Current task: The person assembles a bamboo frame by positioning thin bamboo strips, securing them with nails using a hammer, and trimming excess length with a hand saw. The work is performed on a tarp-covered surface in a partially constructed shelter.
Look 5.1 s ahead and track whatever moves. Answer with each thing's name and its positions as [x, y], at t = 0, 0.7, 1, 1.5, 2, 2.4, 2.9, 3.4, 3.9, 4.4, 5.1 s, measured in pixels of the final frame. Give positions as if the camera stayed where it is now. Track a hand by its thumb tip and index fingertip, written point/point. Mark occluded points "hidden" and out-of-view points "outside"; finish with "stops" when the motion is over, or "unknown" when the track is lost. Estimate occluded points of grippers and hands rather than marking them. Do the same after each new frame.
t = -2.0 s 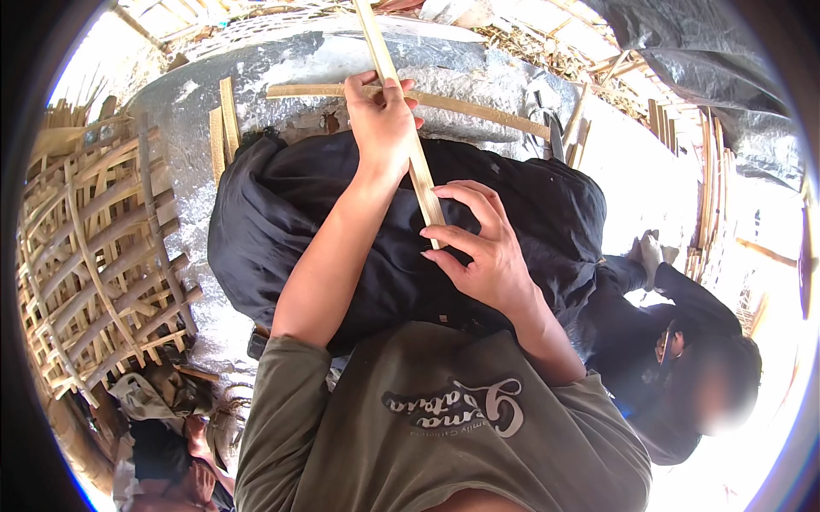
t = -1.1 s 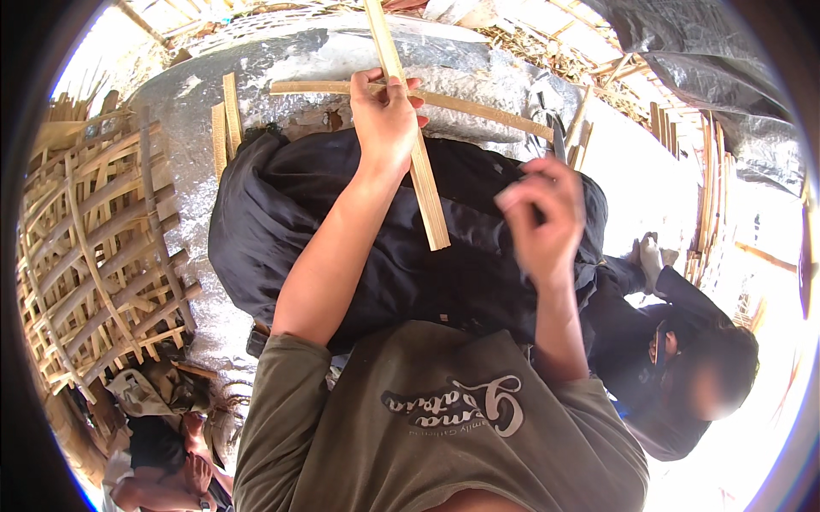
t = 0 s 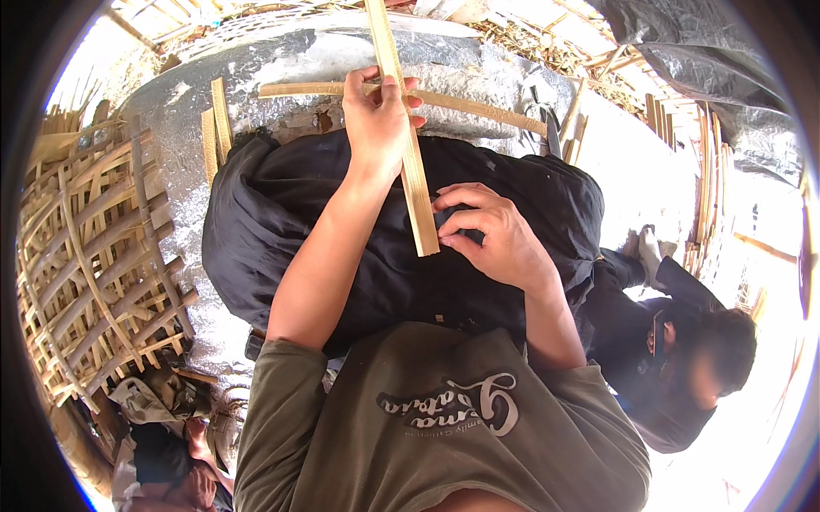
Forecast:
long flat bamboo strip: [402, 118] [399, 115] [409, 110] [434, 92] [468, 82] [478, 82] [482, 84] [469, 87] [474, 83] stops
left hand: [394, 75]/[388, 72] [390, 73]/[384, 70] [406, 80]/[401, 74] [442, 97]/[430, 87] [468, 122]/[455, 94] [467, 129]/[459, 99] [473, 132]/[461, 99] [466, 118]/[454, 96] [466, 118]/[461, 101] stops
right hand: [449, 243]/[447, 232] [491, 213]/[494, 202] [615, 168]/[634, 150] [565, 129]/[570, 119] [543, 55]/[544, 49] [552, 2]/[550, 16] [569, 2]/[571, 0] [643, 13]/[655, 3] [540, 24]/[532, 30] [509, 30]/[504, 33] [565, 18]/[565, 20]

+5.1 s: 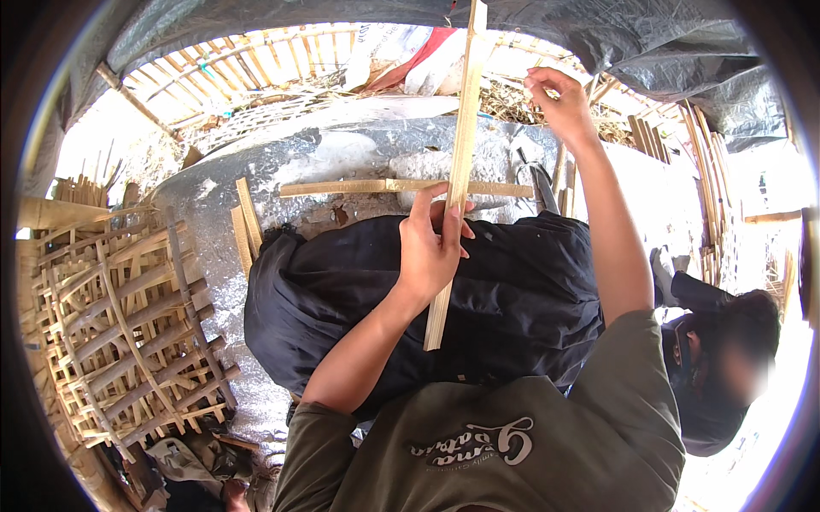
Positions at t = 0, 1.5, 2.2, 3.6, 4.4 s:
long flat bamboo strip: [460, 172] [455, 186] [459, 200] [494, 198] [502, 190]
left hand: [458, 206]/[452, 190] [454, 201]/[450, 187] [455, 204]/[455, 194] [470, 219]/[469, 206] [408, 183]/[370, 157]
right hand: [524, 81]/[526, 82] [506, 88]/[508, 89] [525, 160]/[538, 145] [515, 150]/[513, 151] [524, 149]/[522, 151]

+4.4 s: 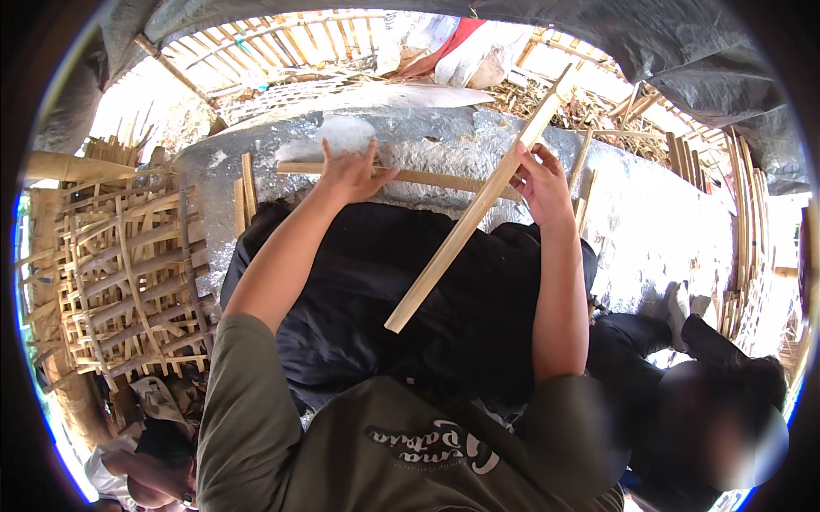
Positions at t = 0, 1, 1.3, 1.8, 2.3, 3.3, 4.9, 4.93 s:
long flat bamboo strip: [492, 188] [500, 193] [484, 218] [471, 219] [468, 219] [466, 220] stops
long flat bamboo strip with a node: [402, 175] [368, 129] [360, 127] [350, 125] [343, 112] stops
left hand: [399, 171]/[370, 141] [366, 125]/[340, 146] [363, 120]/[334, 139] [327, 107]/[307, 132] [316, 99]/[297, 124] [316, 94]/[297, 118] [303, 98]/[295, 117] [304, 97]/[296, 116]
right hand: [520, 146]/[521, 148] [501, 140]/[499, 150] [484, 163]/[483, 173] [469, 165]/[470, 178] [465, 170]/[466, 181] [458, 176]/[459, 183] [455, 179]/[454, 172] [456, 179]/[455, 170]

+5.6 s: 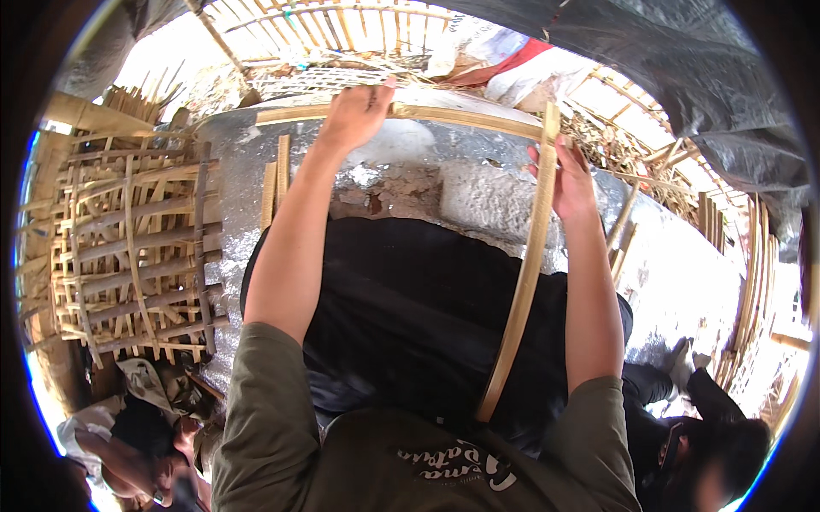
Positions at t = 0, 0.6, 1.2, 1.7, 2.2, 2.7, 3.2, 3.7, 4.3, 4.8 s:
long flat bamboo strip with a node: [413, 111] [414, 119] [424, 129] [431, 126] [430, 114] [429, 115] [425, 119] stops
left hand: [396, 78]/[372, 119] [345, 68]/[342, 46] [304, 54]/[359, 39] [337, 58]/[345, 58] [343, 64]/[379, 67] [355, 60]/[387, 83] [299, 53]/[380, 48] [340, 94]/[332, 68] [340, 49]/[366, 51] [362, 75]/[476, 88]
right hand: [559, 137]/[552, 135] [561, 141]/[554, 134] [559, 144]/[562, 142] [560, 145]/[568, 144] [557, 145]/[570, 148] [556, 142]/[571, 150] [556, 144]/[552, 139] [553, 144]/[555, 139] stops

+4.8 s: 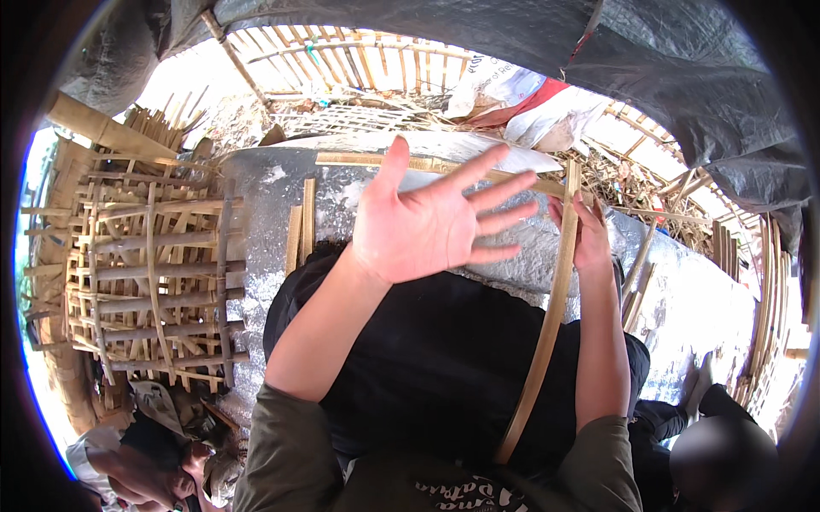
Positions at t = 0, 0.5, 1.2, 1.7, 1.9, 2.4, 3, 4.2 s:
long flat bamboo strip: [555, 307] [544, 308] [535, 310] [565, 302] [577, 300] [648, 322] [541, 356] [531, 357]
long flat bamboo strip with a node: [451, 168] [431, 184] [422, 186] [434, 172] [431, 172] [429, 163] [419, 222] [427, 226]
left hand: [398, 132]/[508, 147] [496, 189]/[493, 160] [492, 199]/[488, 180] [492, 175]/[484, 155] [486, 168]/[477, 149] [479, 163]/[467, 145] [494, 238]/[491, 218] [488, 237]/[453, 195]
right hand: [578, 196]/[581, 186] [566, 194]/[572, 189] [542, 210]/[542, 213] [566, 201]/[544, 215] [578, 178]/[553, 192] [645, 141]/[618, 151] [528, 278]/[535, 282] [523, 287]/[546, 257]

